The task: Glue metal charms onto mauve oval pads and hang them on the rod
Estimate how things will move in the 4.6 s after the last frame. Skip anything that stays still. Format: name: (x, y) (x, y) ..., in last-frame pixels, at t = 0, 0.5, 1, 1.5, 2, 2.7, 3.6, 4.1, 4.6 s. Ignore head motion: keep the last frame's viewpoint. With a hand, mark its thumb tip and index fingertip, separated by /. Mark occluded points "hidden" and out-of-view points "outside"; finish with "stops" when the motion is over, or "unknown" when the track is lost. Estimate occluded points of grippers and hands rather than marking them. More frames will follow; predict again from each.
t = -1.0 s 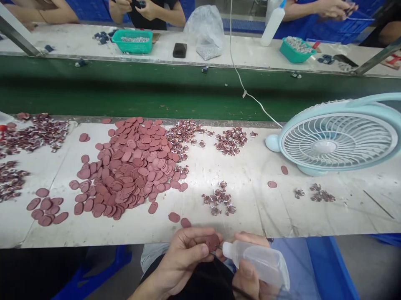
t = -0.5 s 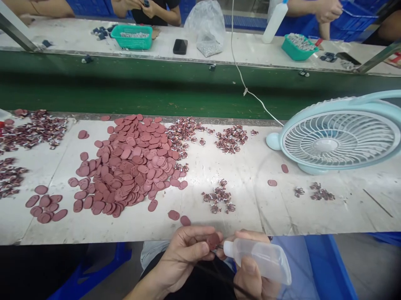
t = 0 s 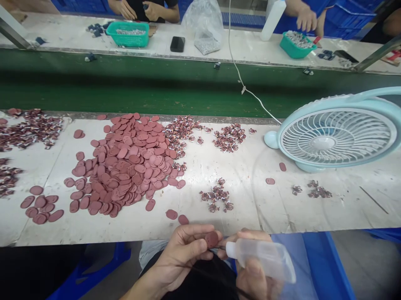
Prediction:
clear plastic glue bottle: (262, 257) (269, 210) (269, 206) stops
mauve oval pad: (212, 239) (196, 226) (194, 230) (208, 241) (207, 243) (208, 237) (285, 242) hidden hidden
red and silver metal charm: hidden (228, 206) (234, 215) (217, 245) (210, 243) (212, 235) (284, 239) hidden hidden
left hand: (210, 240)/(212, 228) (194, 227)/(197, 217) (192, 230)/(196, 219) (207, 248)/(207, 231) (208, 251)/(202, 248) (208, 243)/(205, 248) unknown
right hand: (262, 253)/(248, 233) (288, 215)/(254, 207) (229, 216)/(228, 209) (220, 256)/(219, 243) (213, 251)/(212, 243) (212, 243)/(211, 236) (291, 238)/(287, 237) (289, 226)/(288, 225) (301, 225)/(298, 225)

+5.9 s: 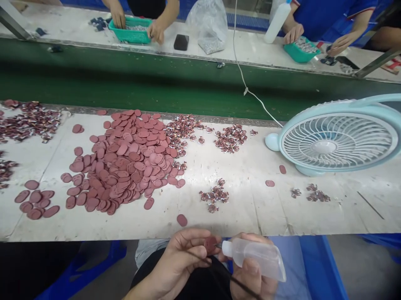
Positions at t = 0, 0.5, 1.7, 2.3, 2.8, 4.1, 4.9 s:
clear plastic glue bottle: (256, 257) (253, 256) (264, 208) stops
mauve oval pad: (211, 245) (207, 242) (186, 229) (194, 236) (200, 245) (287, 249) (277, 242)
mauve oval pad: (182, 220) (182, 220) (182, 220) (182, 220) (182, 220) (178, 216) (174, 223)
red and silver metal charm: (212, 208) (212, 208) (212, 209) (218, 244) (209, 243) (284, 246) (275, 239)
left hand: (210, 248)/(209, 234) (207, 245)/(207, 232) (186, 231)/(187, 221) (195, 241)/(195, 231) (202, 250)/(199, 255) (182, 224)/(181, 213) (175, 221)/(176, 215)
right hand: (247, 254)/(246, 237) (244, 253)/(242, 236) (212, 219)/(214, 213) (215, 248)/(212, 238) (207, 256)/(205, 247) (297, 245)/(295, 246) (288, 235)/(284, 234)

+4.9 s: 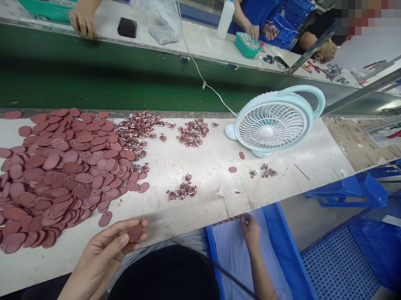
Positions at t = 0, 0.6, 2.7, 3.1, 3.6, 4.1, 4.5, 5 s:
clear plastic glue bottle: (228, 193) (228, 193) (222, 236) (216, 243) (227, 196) (228, 191) stops
mauve oval pad: (135, 232) (150, 244) (169, 244) (170, 244) (159, 238) (147, 237) (147, 237) (157, 239)
red and silver metal charm: hidden hidden hidden hidden hidden (190, 194) (196, 198) (177, 235)
left hand: (133, 231)/(137, 223) (150, 240)/(153, 231) (169, 242)/(173, 232) (168, 245)/(172, 233) (156, 237)/(162, 228) (144, 235)/(149, 226) (146, 236)/(150, 226) (154, 242)/(157, 228)
right hand: (252, 210)/(250, 211) (241, 195)/(220, 188) (211, 242)/(208, 225) (196, 249)/(201, 227) (237, 191)/(226, 186) (189, 197)/(187, 189) (198, 198)/(199, 196) (174, 242)/(172, 231)

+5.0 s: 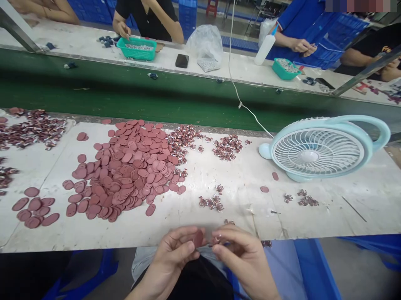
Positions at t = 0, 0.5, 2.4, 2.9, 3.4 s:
mauve oval pad: (198, 238) (202, 240) (286, 255) (280, 249) (289, 244)
mauve oval pad: hidden hidden hidden (181, 193) (188, 227)
red and silver metal charm: (216, 240) (207, 237) (286, 252) (280, 246) (289, 243)
left hand: (195, 240)/(196, 229) (200, 245)/(196, 236) (185, 196)/(184, 190) (190, 198)/(187, 192) (189, 219)/(189, 216)
right hand: (215, 245)/(213, 235) (207, 246)/(201, 237) (291, 249)/(289, 246) (285, 241)/(285, 240) (302, 251)/(296, 247)

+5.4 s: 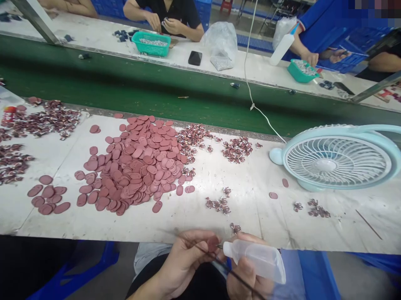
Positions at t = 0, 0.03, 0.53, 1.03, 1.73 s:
clear plastic glue bottle: (256, 259) (256, 259) (252, 258) (262, 237) (273, 215)
mauve oval pad: (212, 244) (213, 243) (210, 241) (210, 240) (196, 227)
left hand: (209, 242)/(215, 238) (209, 242)/(215, 238) (207, 241)/(213, 237) (207, 238)/(211, 232) (193, 230)/(193, 221)

